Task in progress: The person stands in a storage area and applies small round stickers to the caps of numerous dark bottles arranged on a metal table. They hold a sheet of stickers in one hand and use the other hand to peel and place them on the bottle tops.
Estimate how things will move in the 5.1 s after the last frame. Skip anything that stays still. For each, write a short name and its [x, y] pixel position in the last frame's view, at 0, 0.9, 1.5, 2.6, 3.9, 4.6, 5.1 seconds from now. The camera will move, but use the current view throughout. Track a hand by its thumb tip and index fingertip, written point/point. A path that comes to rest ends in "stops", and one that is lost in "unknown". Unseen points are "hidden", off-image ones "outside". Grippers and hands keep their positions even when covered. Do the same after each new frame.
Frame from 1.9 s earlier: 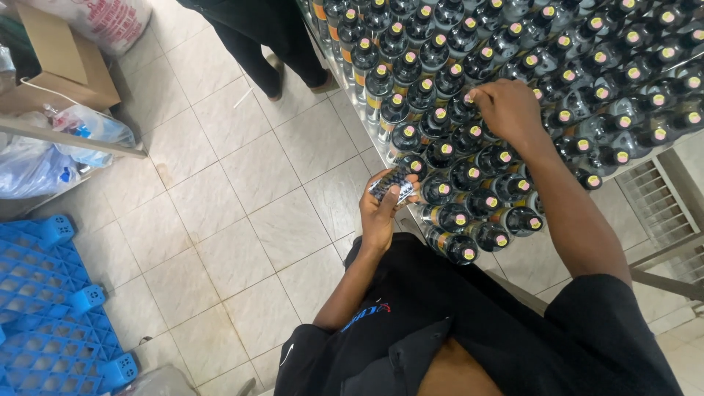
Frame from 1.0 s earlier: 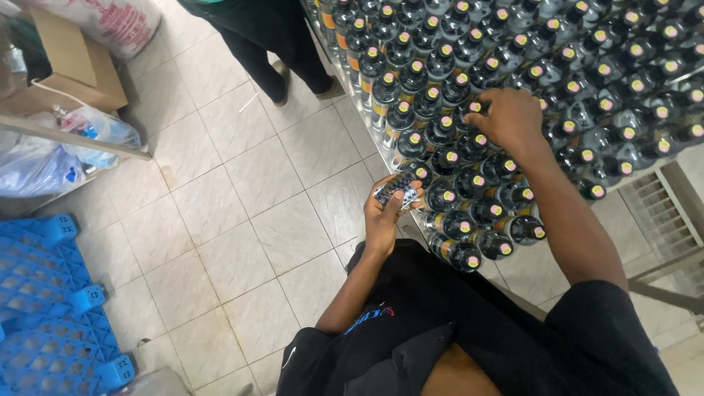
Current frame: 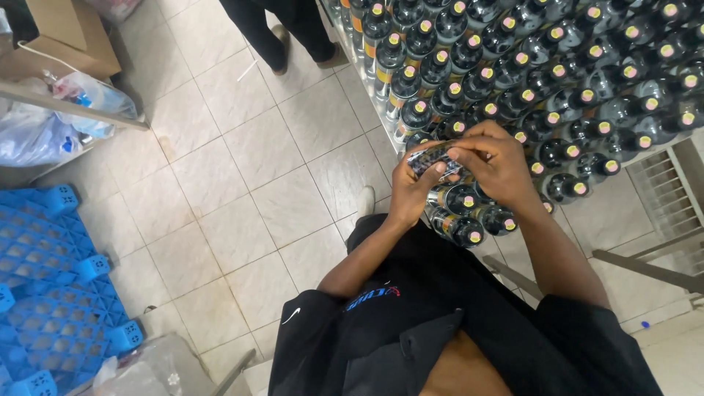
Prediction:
stack of shiny plastic seals: [432, 161] [399, 162] [403, 157] [412, 167] [381, 158] [390, 158] [426, 199]
clear plastic cap seal: hidden [460, 84] [454, 86] [432, 106] stops
clear plastic cap seal: hidden hidden hidden [430, 165] [433, 104] [421, 105] [421, 103]
left hand: [446, 163]/[439, 140] [404, 163]/[400, 149] [410, 160]/[405, 145] [420, 170]/[412, 150] [387, 158]/[383, 145] [395, 157]/[389, 142] [440, 205]/[441, 183]
right hand: [451, 149]/[450, 143] [468, 68]/[485, 92] [449, 100]/[465, 79] [434, 151]/[438, 145] [438, 90]/[459, 111] [422, 117]/[433, 92] [448, 196]/[449, 190]

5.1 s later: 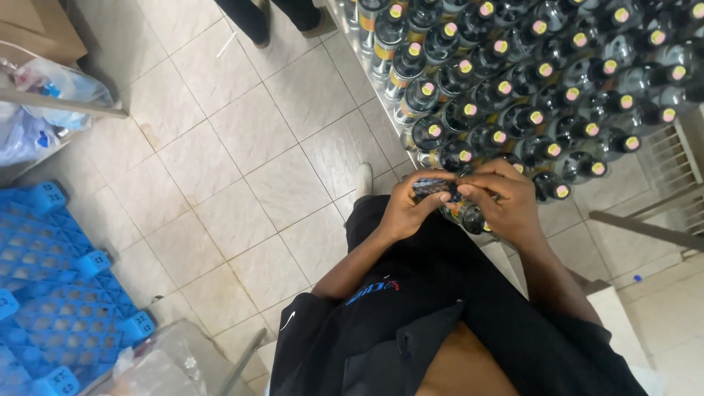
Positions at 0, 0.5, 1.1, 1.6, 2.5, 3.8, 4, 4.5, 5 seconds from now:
stack of shiny plastic seals: [436, 189] [428, 174] [386, 159] [385, 156] [386, 156] [412, 130] [429, 128] [414, 132] [391, 94]
clear plastic cap seal: hidden [476, 161] [503, 10] [513, 4] outside hidden hidden hidden hidden
left hand: [451, 195]/[450, 171] [445, 175]/[442, 157] [397, 159]/[392, 146] [395, 156]/[391, 143] [398, 156]/[393, 143] [426, 135]/[426, 111] [441, 134]/[442, 108] [429, 132]/[424, 110] [402, 94]/[404, 80]
right hand: [459, 185]/[459, 179] [478, 146]/[484, 146] outside/[542, 23] outside/[525, 8] outside/[552, 13] [431, 125]/[438, 116] [450, 119]/[452, 114] [426, 121]/[435, 113] [484, 16]/[493, 40]

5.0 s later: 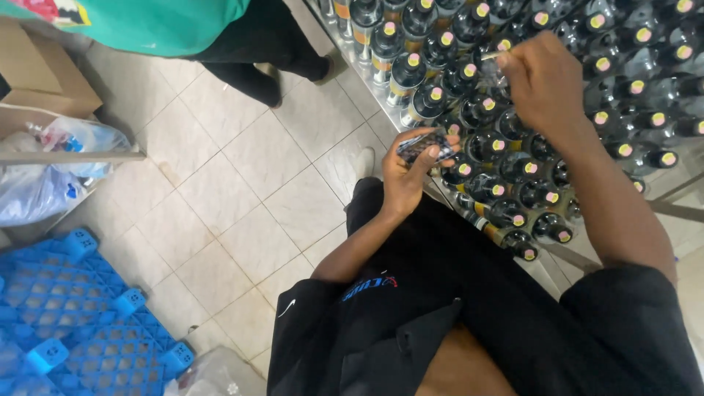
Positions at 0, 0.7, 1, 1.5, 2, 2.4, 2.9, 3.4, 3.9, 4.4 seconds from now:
stack of shiny plastic seals: [425, 148] [403, 145] [400, 145] [406, 147] [410, 148] [408, 145] stops
clear plastic cap seal: [493, 70] [476, 72] [471, 70] stops
left hand: [437, 150]/[435, 133] [412, 145]/[411, 130] [410, 145]/[409, 131] [417, 145]/[416, 132] [420, 146]/[419, 132] [418, 143]/[416, 130] stops
right hand: [506, 58]/[516, 76] [482, 54]/[502, 86] [462, 74]/[479, 65] [456, 86]/[479, 60] [460, 85]/[474, 60] [453, 85]/[478, 63] [460, 87]/[463, 46] [458, 92]/[470, 43] [469, 90]/[457, 49] [469, 92]/[464, 44]

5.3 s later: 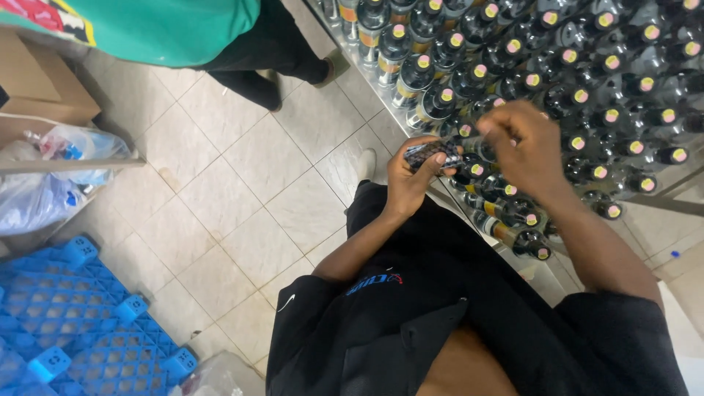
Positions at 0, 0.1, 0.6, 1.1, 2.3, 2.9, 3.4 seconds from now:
stack of shiny plastic seals: [432, 155] [424, 152] [391, 147] [397, 144] [407, 141] [447, 148] [424, 141]
clear plastic cap seal: [480, 141] [481, 110] [462, 86] [460, 90] [447, 97] hidden hidden
clear plastic cap seal: hidden hidden hidden hidden hidden [529, 116] [575, 1]
left hand: [443, 155]/[440, 137] [436, 154]/[432, 137] [402, 146]/[396, 134] [408, 144]/[401, 132] [417, 142]/[411, 126] [458, 151]/[458, 135] [436, 141]/[431, 128]
right hand: [480, 123]/[481, 124] [485, 91]/[492, 104] [462, 70]/[493, 102] [463, 74]/[489, 102] [444, 118]/[456, 92] [544, 83]/[542, 97] outside/[609, 28]

